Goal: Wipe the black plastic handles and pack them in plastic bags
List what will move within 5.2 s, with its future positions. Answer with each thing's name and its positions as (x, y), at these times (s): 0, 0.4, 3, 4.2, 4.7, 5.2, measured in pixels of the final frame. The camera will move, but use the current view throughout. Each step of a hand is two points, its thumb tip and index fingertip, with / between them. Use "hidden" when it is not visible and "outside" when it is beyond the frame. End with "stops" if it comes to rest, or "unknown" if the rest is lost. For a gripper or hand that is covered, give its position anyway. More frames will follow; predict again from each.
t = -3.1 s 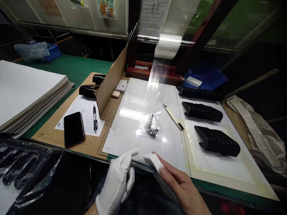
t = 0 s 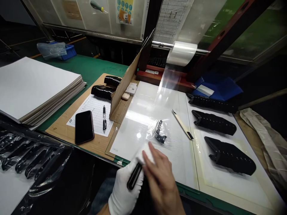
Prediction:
white sponge pad: (146, 153) (141, 157) (142, 118) stops
black plastic handle: (135, 176) (130, 178) (188, 178) (169, 122) (170, 135) (169, 132)
black plastic handle: (159, 133) (159, 133) (159, 133) (159, 133) (159, 149) (160, 149)
clear plastic bag: (160, 129) (160, 129) (160, 129) (162, 131) (165, 144) (163, 144)
left hand: (143, 171)/(145, 159) (137, 168)/(139, 154) (200, 171)/(211, 184) (149, 139)/(148, 143) (170, 131)/(169, 128) (173, 137)/(172, 126)
right hand: (148, 171)/(141, 156) (146, 165)/(141, 149) unknown

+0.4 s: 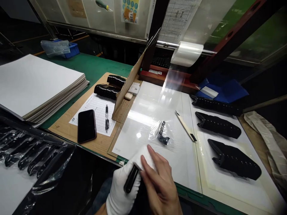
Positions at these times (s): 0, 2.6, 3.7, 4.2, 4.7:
white sponge pad: (143, 158) (145, 119) stops
black plastic handle: (131, 179) (190, 180) (171, 123) (172, 136) (171, 133)
black plastic handle: (161, 134) (161, 134) (161, 134) (160, 149) (162, 150)
clear plastic bag: (162, 130) (162, 130) (163, 131) (166, 144) (165, 144)
left hand: (139, 169)/(141, 154) (204, 173)/(214, 186) (151, 139)/(150, 144) (172, 131)/(171, 129) (175, 138)/(173, 127)

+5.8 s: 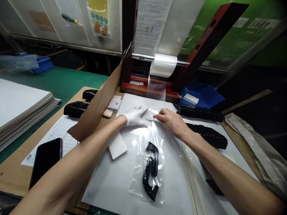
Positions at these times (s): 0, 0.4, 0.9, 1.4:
utility knife: (155, 119) (168, 124) (171, 130) (175, 137)
clear plastic bag: (149, 167) (150, 169) (152, 173) (154, 176)
left hand: (146, 117)/(147, 111) (152, 121)/(152, 114) (161, 136)/(159, 131) (153, 182)/(145, 187)
right hand: (160, 117)/(154, 117) (165, 125)/(165, 124) (174, 140)/(172, 136) (175, 181)/(166, 175)

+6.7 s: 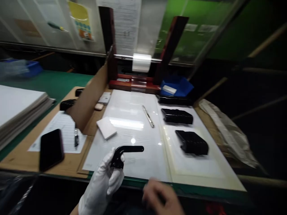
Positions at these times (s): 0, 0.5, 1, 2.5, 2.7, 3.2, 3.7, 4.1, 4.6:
white sponge pad: (106, 128) (106, 128) (106, 128) (124, 157) (122, 157) (117, 167) (110, 175) (124, 154) (114, 167)
black plastic handle: (124, 151) (94, 161) (97, 164) (109, 171) (105, 179) (102, 190) (99, 194) (103, 182) (103, 182)
left hand: (115, 149)/(124, 163) (77, 160)/(97, 171) (80, 168)/(97, 180) (116, 170)/(116, 164) (109, 182)/(111, 169) (106, 191)/(107, 174) (105, 189)/(106, 173) (105, 184)/(108, 171) (92, 168)/(108, 162)

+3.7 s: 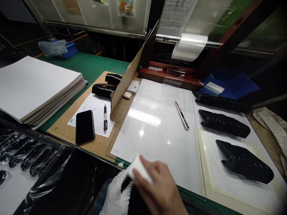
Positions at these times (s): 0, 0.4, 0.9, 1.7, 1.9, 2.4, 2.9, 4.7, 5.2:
white sponge pad: (139, 169) (153, 151) (142, 162) (157, 158) (164, 182) (164, 184) (160, 159) (157, 167) (143, 160)
black plastic handle: (126, 183) (130, 172) (131, 173) (141, 165) (140, 172) (143, 177) (143, 169) (141, 178) (129, 176)
left hand: (131, 179)/(133, 164) (133, 175)/(134, 162) (123, 157)/(134, 153) (137, 159)/(139, 154) (137, 162)/(142, 157) (143, 166)/(146, 160) (140, 159)/(147, 190) (158, 183)/(159, 178) (138, 166)/(142, 164)
right hand: (144, 173)/(137, 166) (151, 164)/(143, 152) (151, 173)/(135, 165) (159, 172)/(150, 155) (167, 177)/(158, 163) (168, 188)/(153, 170) (157, 173)/(156, 156) (151, 190)/(146, 174) (143, 178)/(136, 164)

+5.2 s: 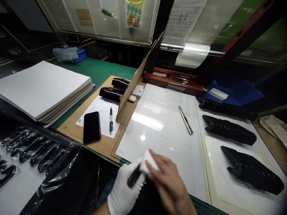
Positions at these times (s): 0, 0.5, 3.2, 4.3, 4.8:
white sponge pad: (148, 162) (141, 158) (139, 116) stops
black plastic handle: (135, 176) hidden (164, 158) (152, 144) (177, 144)
roll of clear plastic tubing: (193, 56) (193, 56) (193, 56) (198, 51) (226, 47)
right hand: (148, 179)/(143, 164) (146, 172)/(141, 158) (207, 170)/(201, 155) (169, 118)/(170, 120) (169, 185)/(167, 191)

